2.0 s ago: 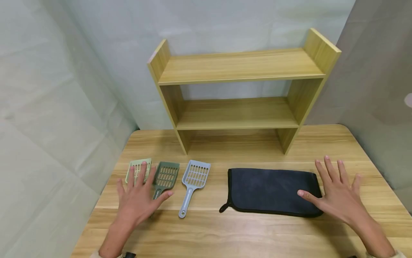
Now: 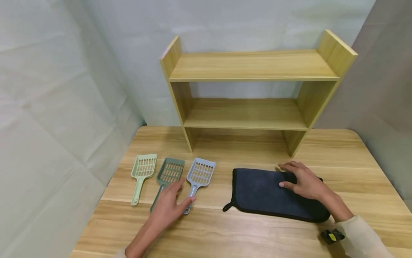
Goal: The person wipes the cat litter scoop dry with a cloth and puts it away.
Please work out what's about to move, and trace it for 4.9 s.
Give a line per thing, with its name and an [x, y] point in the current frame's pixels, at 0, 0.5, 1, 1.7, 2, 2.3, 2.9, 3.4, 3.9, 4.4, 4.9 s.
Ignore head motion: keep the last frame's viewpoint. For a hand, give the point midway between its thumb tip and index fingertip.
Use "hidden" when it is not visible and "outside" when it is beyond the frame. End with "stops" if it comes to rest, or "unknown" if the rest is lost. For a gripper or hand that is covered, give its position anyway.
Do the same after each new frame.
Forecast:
light blue litter scoop: [200, 177] [200, 177] [201, 177] [203, 176] [205, 175] [206, 174] [214, 174] [222, 173] [229, 171] [235, 168] [236, 172]
dark navy cloth with loop: [278, 193] [278, 193] [278, 193] [275, 189] [275, 183] [279, 183] [280, 182] [277, 181] [280, 190] [277, 190] [275, 191]
left hand: [182, 189] [187, 193] [185, 194] [181, 188] [181, 185] [182, 183] [190, 182] [199, 178] [207, 175] [214, 172] [217, 175]
right hand: [272, 175] [272, 176] [273, 178] [276, 178] [281, 174] [284, 173] [286, 167] [284, 163] [276, 164] [266, 162] [261, 164]

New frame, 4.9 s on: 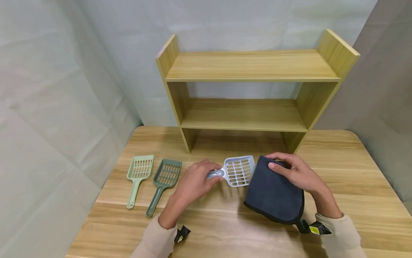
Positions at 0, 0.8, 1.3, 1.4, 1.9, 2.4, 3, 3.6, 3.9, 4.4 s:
light blue litter scoop: [235, 172] [238, 179] [237, 182] [237, 181] [237, 178] [237, 178] [235, 180] [235, 174] [235, 175] [234, 179]
dark navy cloth with loop: [275, 191] [267, 195] [261, 199] [261, 198] [262, 193] [259, 195] [254, 198] [258, 191] [257, 193] [252, 199]
left hand: [215, 175] [222, 182] [226, 185] [225, 184] [220, 182] [222, 181] [224, 183] [218, 178] [218, 179] [223, 183]
right hand: [260, 163] [244, 171] [237, 175] [238, 174] [247, 168] [242, 171] [236, 174] [245, 168] [243, 172] [234, 177]

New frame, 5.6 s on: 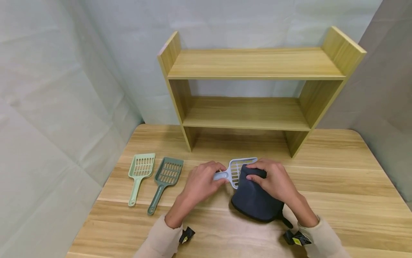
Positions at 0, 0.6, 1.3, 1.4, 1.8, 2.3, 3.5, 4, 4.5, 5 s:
light blue litter scoop: [237, 173] [235, 173] [225, 160] [227, 163] [233, 168] [238, 167] [232, 165] [236, 166] [238, 166] [230, 163]
dark navy cloth with loop: [256, 195] [255, 195] [267, 178] [265, 178] [262, 180] [254, 185] [264, 183] [257, 186] [255, 188] [264, 185]
left hand: [220, 177] [219, 177] [205, 167] [207, 168] [211, 171] [216, 171] [210, 169] [213, 170] [215, 171] [208, 167]
right hand: [240, 173] [241, 173] [259, 155] [260, 153] [257, 151] [251, 155] [261, 154] [253, 157] [251, 159] [259, 157]

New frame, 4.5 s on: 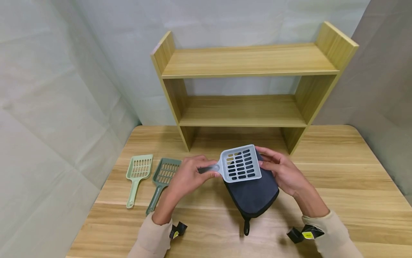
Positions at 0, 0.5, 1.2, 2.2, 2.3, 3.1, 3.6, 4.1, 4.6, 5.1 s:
light blue litter scoop: [235, 165] [227, 162] [227, 164] [228, 168] [227, 169] [234, 184] [242, 193] [234, 187] stops
dark navy cloth with loop: [253, 186] [261, 183] [260, 186] [266, 185] [267, 183] [264, 182] [258, 186] [265, 184] stops
left hand: [212, 170] [205, 167] [204, 168] [205, 172] [204, 172] [212, 184] [219, 191] [210, 185] stops
right hand: [248, 157] [255, 154] [249, 158] [255, 157] [257, 156] [252, 157] [245, 164] [252, 162] [252, 162] [247, 163]

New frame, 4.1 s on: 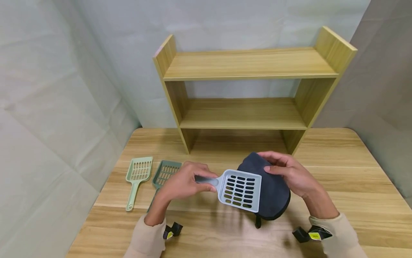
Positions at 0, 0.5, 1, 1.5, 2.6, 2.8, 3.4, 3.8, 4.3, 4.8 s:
light blue litter scoop: [234, 188] [235, 188] [237, 189] [226, 172] [228, 150] [229, 150] [224, 149] [225, 149] stops
dark navy cloth with loop: [266, 186] [266, 186] [265, 187] [263, 187] [240, 194] [237, 196] [249, 180] [245, 184] [238, 193] [240, 194]
left hand: [211, 187] [212, 187] [213, 188] [203, 173] [207, 159] [208, 159] [203, 158] [204, 159] stops
right hand: [252, 164] [252, 163] [248, 164] [254, 161] [238, 171] [236, 172] [252, 159] [248, 162] [237, 171] [238, 169]

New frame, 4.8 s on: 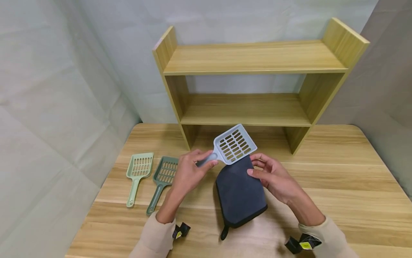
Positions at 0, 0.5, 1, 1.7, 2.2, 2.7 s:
light blue litter scoop: [230, 147] [225, 147] [228, 147] [230, 148] [222, 142] [214, 141]
dark navy cloth with loop: [241, 192] [250, 183] [244, 188] [239, 197] [246, 194] [250, 185]
left hand: [208, 157] [204, 156] [206, 157] [208, 157] [201, 153] [192, 153]
right hand: [240, 167] [251, 160] [244, 165] [235, 171] [237, 168] [244, 166]

